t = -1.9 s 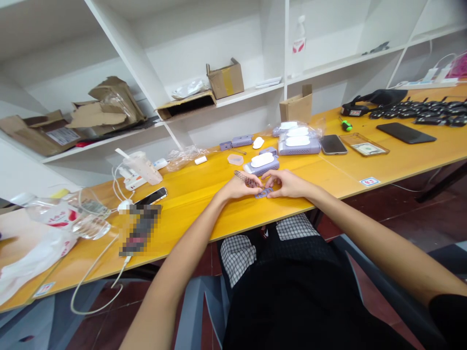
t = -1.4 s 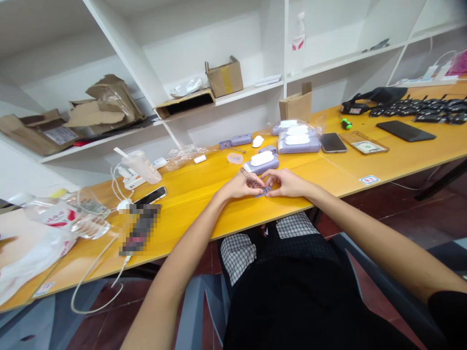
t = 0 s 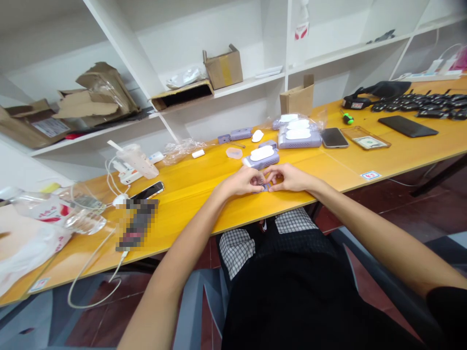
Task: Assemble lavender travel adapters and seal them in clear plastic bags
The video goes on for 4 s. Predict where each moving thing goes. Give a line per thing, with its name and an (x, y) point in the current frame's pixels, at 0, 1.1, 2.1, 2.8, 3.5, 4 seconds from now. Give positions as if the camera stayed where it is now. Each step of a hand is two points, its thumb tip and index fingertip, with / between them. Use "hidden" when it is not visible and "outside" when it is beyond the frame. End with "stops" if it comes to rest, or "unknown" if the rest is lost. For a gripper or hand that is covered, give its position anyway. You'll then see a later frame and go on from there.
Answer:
metal coil spring: (255, 174) (255, 169) (252, 168) (245, 171) (250, 169) (249, 168)
left hand: (263, 190)/(264, 188) (269, 186)/(266, 180) (262, 183)/(259, 176) (256, 184)/(260, 182) (263, 186)/(261, 183) (258, 185)/(256, 181)

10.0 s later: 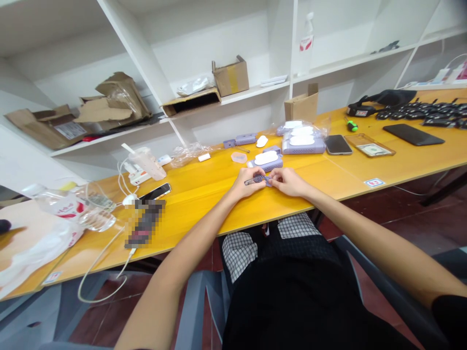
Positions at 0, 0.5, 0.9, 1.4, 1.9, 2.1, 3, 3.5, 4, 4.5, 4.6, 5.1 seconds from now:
metal coil spring: (255, 181) (253, 183) (257, 181) (260, 169) (256, 169) (260, 176) (255, 173) (265, 170) (290, 177) (288, 173) (288, 174) (286, 176)
right hand: (267, 182)/(271, 184) (268, 182)/(270, 184) (271, 179)/(269, 180) (273, 178)/(267, 178) (272, 178)/(266, 178) (272, 178)/(266, 178) (272, 177)/(267, 178) (272, 173)/(267, 173) (266, 178)/(266, 173) stops

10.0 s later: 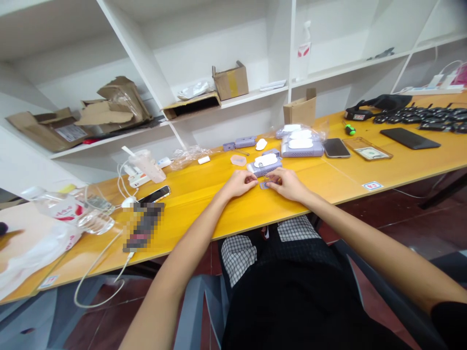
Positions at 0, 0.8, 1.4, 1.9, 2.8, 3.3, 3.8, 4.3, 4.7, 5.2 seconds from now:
lavender wipes pack with white lid: (266, 163) (266, 163) (266, 163) (266, 163) (255, 170) (248, 170) (232, 168) stops
left hand: (257, 182)/(258, 183) (245, 178)/(241, 171) (245, 178)/(242, 170) (248, 181)/(248, 163) (248, 179)/(244, 164) (242, 183)/(239, 165) (227, 179)/(223, 165) (214, 167)/(215, 167) (213, 173)/(214, 170) (213, 173)/(215, 171)
right hand: (267, 184)/(265, 178) (281, 179)/(282, 171) (282, 179)/(283, 170) (283, 180)/(280, 170) (274, 186)/(272, 179) (276, 185)/(278, 182) (277, 184)/(275, 182) (277, 184)/(275, 181) (277, 184)/(274, 182) (275, 188)/(269, 176)

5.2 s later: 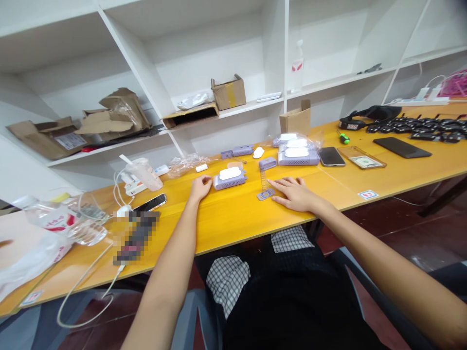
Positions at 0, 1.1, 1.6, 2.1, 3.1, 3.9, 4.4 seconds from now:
metal coil spring: (263, 182) (263, 182) (263, 182) (263, 182) (265, 183) (260, 191) (262, 183)
small flat lavender plate: (266, 194) (266, 194) (266, 194) (266, 194) (265, 198) (267, 208) (262, 195)
hollow lavender housing: (226, 155) (226, 153) (225, 156) (229, 157) (240, 168) (251, 172) (258, 167)
left hand: (211, 181)/(212, 179) (223, 160)/(223, 157) (225, 155)/(223, 156) (231, 159)/(229, 159) (236, 163)/(235, 163) (252, 173)/(248, 168) (258, 178)/(257, 165)
right hand: (272, 197)/(266, 184) (269, 193)/(264, 187) (267, 193)/(263, 188) (268, 193)/(264, 188) (259, 190)/(259, 190) (259, 199)/(258, 201) (261, 191)/(259, 189)

